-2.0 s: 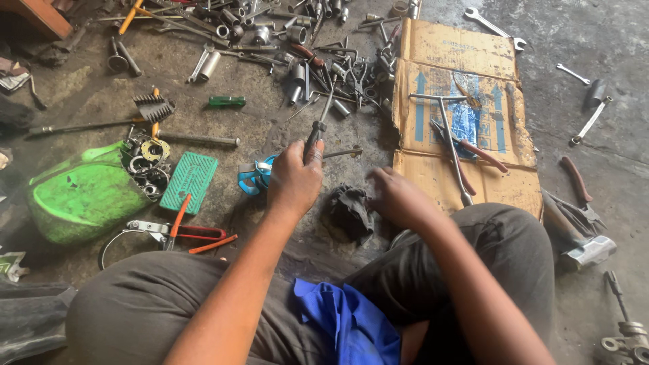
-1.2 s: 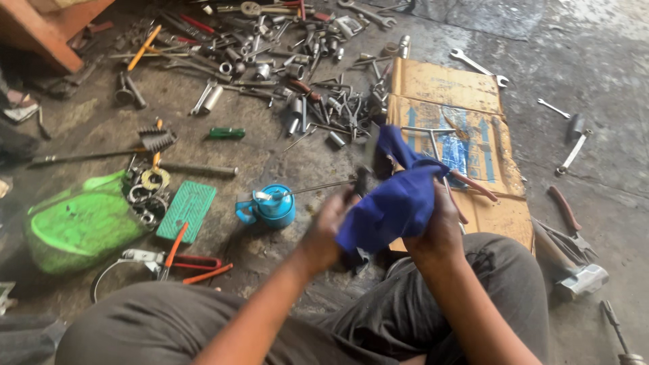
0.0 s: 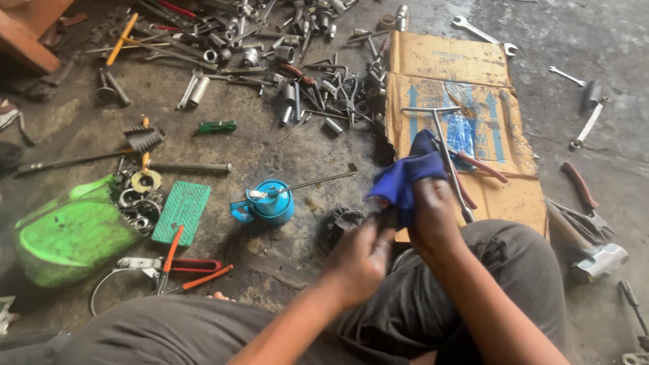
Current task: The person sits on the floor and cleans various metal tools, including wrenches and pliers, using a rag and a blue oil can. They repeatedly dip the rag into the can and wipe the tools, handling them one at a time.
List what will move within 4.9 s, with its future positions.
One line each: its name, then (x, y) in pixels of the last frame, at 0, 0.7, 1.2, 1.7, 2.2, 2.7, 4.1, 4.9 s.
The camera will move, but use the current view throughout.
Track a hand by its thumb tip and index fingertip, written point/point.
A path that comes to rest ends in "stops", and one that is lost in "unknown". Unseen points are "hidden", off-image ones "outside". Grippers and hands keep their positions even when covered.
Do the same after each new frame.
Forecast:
black-handled flat screwdriver: (389, 215) (374, 218) (363, 221) (339, 196) (267, 165) (281, 199) (331, 208) hidden
blue cloth: (408, 177) (401, 188) (377, 232) (379, 199) (361, 244) (414, 231) (406, 229) (403, 232)
left hand: (390, 231)/(389, 226) (372, 255)/(372, 243) (353, 182)/(361, 195) (327, 174)/(336, 189) (247, 136)/(258, 150) (268, 156)/(274, 178) (364, 196)/(353, 199) (303, 167)/(293, 167)
right hand: (419, 168)/(406, 162) (388, 206)/(377, 195) (373, 202)/(351, 213) (368, 216)/(359, 205) (367, 241)/(351, 245) (400, 194)/(385, 164) (395, 210)/(396, 187) (419, 209)/(408, 186)

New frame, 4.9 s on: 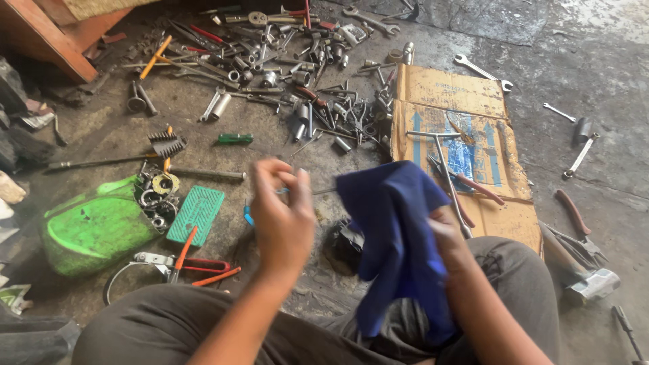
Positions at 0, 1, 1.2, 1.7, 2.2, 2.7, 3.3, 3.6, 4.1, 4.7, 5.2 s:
black-handled flat screwdriver: hidden (402, 315) (403, 326) (370, 286) (327, 234) (334, 219) (341, 233) (346, 226) (364, 204) (389, 200) (395, 216)
blue cloth: (398, 238) (410, 236) (393, 257) (416, 255) (392, 260) (384, 272) (380, 283) (381, 284) (379, 264) (402, 250) (424, 249)
left hand: (306, 171)/(296, 170) (451, 314)/(449, 300) (467, 315)/(459, 294) (333, 196)/(333, 204) (296, 183)/(326, 192) (324, 181)/(355, 193) (325, 177)/(345, 203) (340, 179)/(353, 197) (325, 177)/(319, 179) (371, 224)/(358, 212) (379, 232)/(367, 229)
right hand: (412, 214)/(401, 194) (381, 247)/(372, 222) (377, 263)/(363, 238) (419, 250)/(399, 228) (360, 254)/(345, 233) (357, 253)/(341, 233) (349, 266)/(345, 227) (352, 240)/(343, 238) (377, 201)/(341, 222) (373, 238)/(372, 219) (411, 208)/(416, 201)

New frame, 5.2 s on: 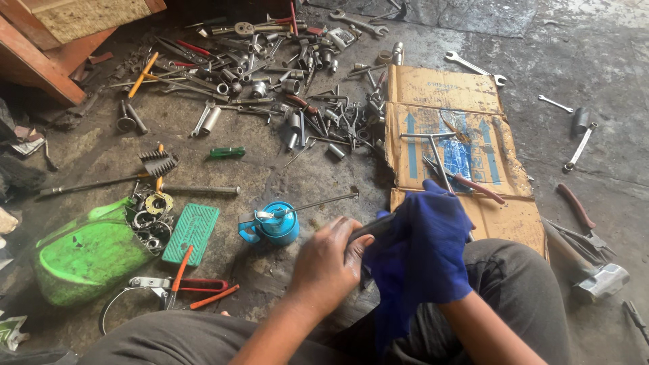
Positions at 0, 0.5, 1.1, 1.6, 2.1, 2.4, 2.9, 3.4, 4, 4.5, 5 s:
black-handled flat screwdriver: (383, 223) (363, 215) (379, 207) (378, 214) (401, 215) (375, 199) (325, 172) (403, 174) (496, 171) stops
blue cloth: (418, 253) (470, 210) (390, 239) (395, 242) (392, 236) (389, 237) (395, 234) (392, 245) (413, 227) (365, 341) outside
left hand: (371, 239)/(359, 235) (338, 232)/(338, 250) (364, 227)/(371, 244) (373, 230)/(357, 224) (371, 233)/(386, 259) (346, 217)/(363, 241) (319, 200)/(332, 208) (409, 165)/(411, 187) (370, 145)/(370, 141) (248, 226)/(251, 216) (256, 231)/(251, 222)
right hand: (403, 212)/(408, 205) (413, 207)/(420, 194) (366, 237)/(369, 225) (364, 250)/(376, 245) (367, 247)/(366, 210) (357, 226)/(360, 194) (359, 258)/(372, 213) (363, 231)/(362, 212) (387, 213)/(375, 206) (370, 308)/(364, 295) (388, 239)/(394, 224)

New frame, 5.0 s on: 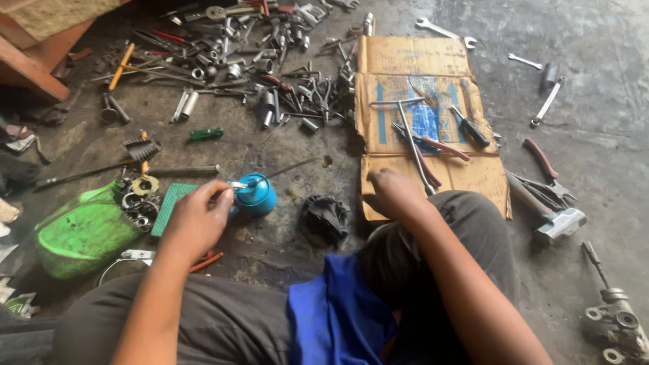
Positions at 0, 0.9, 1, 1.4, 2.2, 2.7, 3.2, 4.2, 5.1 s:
black oily rag: (324, 219) (357, 171) (353, 177) (346, 171) (332, 184) (329, 183) (328, 182) (351, 160) (299, 159)
left hand: (231, 193)/(228, 188) (215, 191)/(211, 191) (208, 190)/(198, 185) (224, 195)/(224, 202) (221, 191)/(222, 199) (220, 191)/(219, 196) (220, 191)/(218, 198) (232, 174)/(219, 151) (301, 169)/(291, 143)
right hand: (361, 200)/(367, 186) (370, 168)/(358, 159) (366, 171)/(351, 162) (354, 161)/(341, 155) (343, 166)/(334, 165) (341, 166)/(336, 166) (340, 166)/(333, 166) (367, 149)/(358, 143) (313, 158)/(312, 107)

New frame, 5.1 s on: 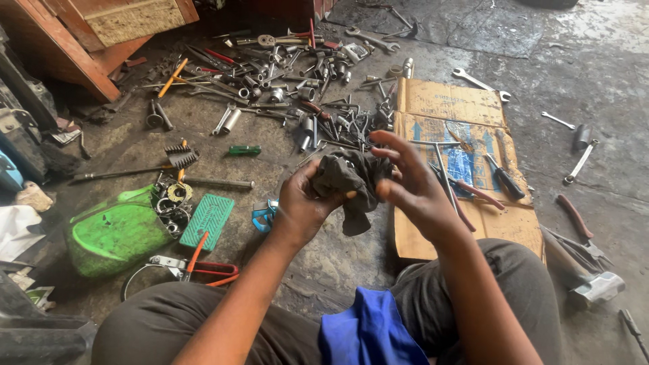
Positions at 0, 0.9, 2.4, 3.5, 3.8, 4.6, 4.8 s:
black oily rag: (350, 185) (372, 185) (378, 192) (407, 172) (410, 171) (411, 164) (405, 157)
large L-shaped hex key: (314, 132) (314, 132) (314, 132) (316, 127) (311, 131) (364, 170) (364, 170)
left hand: (353, 195)/(346, 168) (355, 204)/(354, 179) (374, 242)/(375, 233) (321, 145)/(312, 141) (302, 138)/(306, 143) (324, 206)/(339, 191) (330, 201)/(344, 190)
right hand: (376, 188)/(374, 137) (365, 193)/(372, 160) (394, 170)/(379, 174) (425, 160)/(414, 159) (424, 161)/(414, 160) (430, 136)/(414, 140) (420, 134)/(405, 139)

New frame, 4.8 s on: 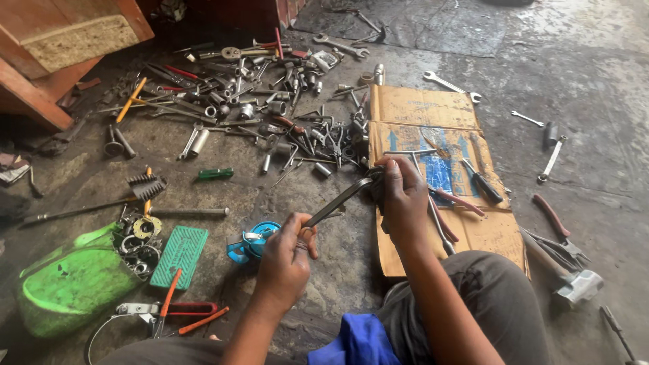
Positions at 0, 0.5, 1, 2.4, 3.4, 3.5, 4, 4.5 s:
black oily rag: (377, 186) (374, 180) (348, 201) (376, 199) (370, 182) (385, 183) (365, 189) (386, 198)
large L-shaped hex key: (336, 203) (336, 204) (333, 220) (340, 212) (352, 211) (349, 213) (345, 218) (353, 215)
left hand: (301, 240)/(314, 227) (316, 236)/(320, 238) (326, 251)/(324, 240) (323, 233)/(339, 248) (345, 248)/(343, 243) (338, 253)/(333, 247) (330, 246)/(325, 234) (323, 256)/(327, 230)
right hand: (391, 162)/(376, 166) (383, 161)/(382, 157) (347, 186)/(348, 185) (391, 173)/(376, 172) (372, 182)/(376, 181) (393, 165)/(396, 166) (370, 178)/(376, 178) (399, 170)/(395, 169)

